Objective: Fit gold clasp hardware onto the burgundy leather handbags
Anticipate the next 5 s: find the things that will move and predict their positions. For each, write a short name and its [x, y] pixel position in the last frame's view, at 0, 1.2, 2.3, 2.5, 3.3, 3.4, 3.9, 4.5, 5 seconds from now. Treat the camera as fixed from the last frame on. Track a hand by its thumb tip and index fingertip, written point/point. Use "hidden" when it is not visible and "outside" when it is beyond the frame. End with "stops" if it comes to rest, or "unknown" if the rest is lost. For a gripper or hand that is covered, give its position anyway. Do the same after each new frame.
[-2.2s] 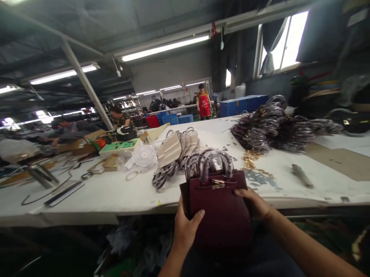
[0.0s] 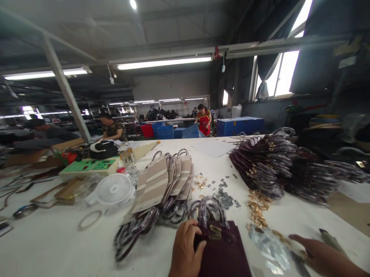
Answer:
stack of burgundy handbag panels: [220, 250] outside outside outside outside outside [225, 275] outside outside
small gold clasp fitting: hidden [223, 274] [202, 243] [202, 245] [202, 241] [202, 238] [202, 237] hidden hidden
small gold clasp fitting: hidden hidden hidden hidden hidden hidden hidden [276, 243] [256, 245]
left hand: [199, 242]/[201, 236] [194, 236]/[196, 236] [197, 237]/[199, 236] [195, 237]/[198, 237] [196, 234]/[197, 233] [198, 233]/[198, 232] [205, 240]/[193, 222] [228, 244]/[230, 230] [250, 257]/[250, 240]

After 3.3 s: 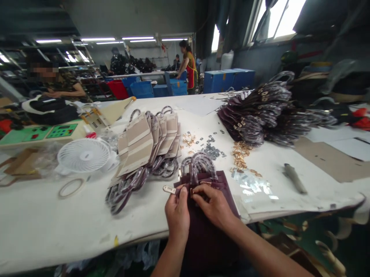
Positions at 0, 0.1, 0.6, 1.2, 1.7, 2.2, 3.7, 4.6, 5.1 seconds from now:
stack of burgundy handbag panels: [205, 215] [203, 216] [199, 209] [205, 213] [199, 214] [199, 214] [205, 217] stops
small gold clasp fitting: hidden hidden hidden [256, 180] [241, 185] [222, 191] [228, 184] [229, 185] [232, 185]
left hand: [186, 187]/[187, 185] [188, 186]/[187, 184] [195, 190]/[182, 177] [217, 189]/[220, 178] [239, 196]/[238, 184] [223, 176]/[221, 169] [221, 190]/[220, 181] [226, 185]/[225, 182] [228, 184]/[228, 182]
right hand: [196, 194]/[193, 194] [195, 192]/[192, 193] [262, 170]/[259, 167] [257, 182]/[257, 184] [220, 202]/[216, 196] [226, 193]/[224, 194] [234, 190]/[228, 184] [236, 192]/[231, 185] [237, 192]/[233, 187]

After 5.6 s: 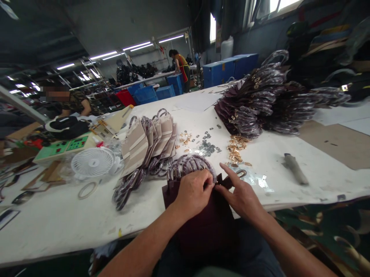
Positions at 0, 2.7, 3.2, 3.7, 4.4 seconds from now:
stack of burgundy handbag panels: [199, 214] [199, 193] [199, 193] [200, 197] [202, 204]
small gold clasp bracket: hidden hidden hidden [206, 127] [192, 234]
bunch of small gold fittings: [185, 139] hidden [197, 139] [213, 144] [213, 144]
right hand: [218, 185]/[218, 169] [186, 139]/[186, 135] [195, 145]/[195, 145] [204, 128]/[205, 130] [194, 245]/[193, 234]

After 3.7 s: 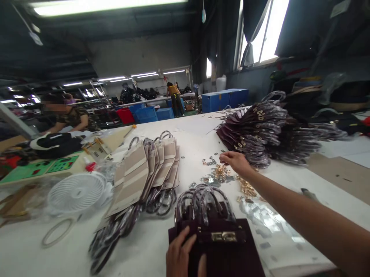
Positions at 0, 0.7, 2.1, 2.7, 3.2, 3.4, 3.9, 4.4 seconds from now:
stack of burgundy handbag panels: [214, 247] [221, 263] stops
small gold clasp bracket: [221, 156] outside hidden outside outside outside outside outside
right hand: [220, 157]/[219, 159] outside [234, 192]/[232, 188] outside outside outside outside outside

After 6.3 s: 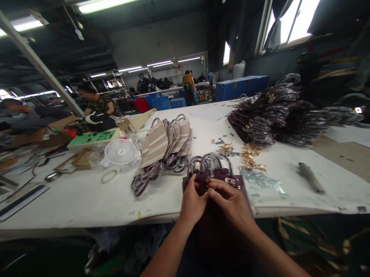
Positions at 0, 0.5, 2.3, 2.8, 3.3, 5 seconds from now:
small gold clasp bracket: [210, 187] [200, 178] hidden hidden [201, 186] [203, 192]
left hand: [209, 190]/[196, 175] [207, 179]/[208, 175] unknown
right hand: [210, 192]/[208, 188] [231, 182]/[227, 176] unknown

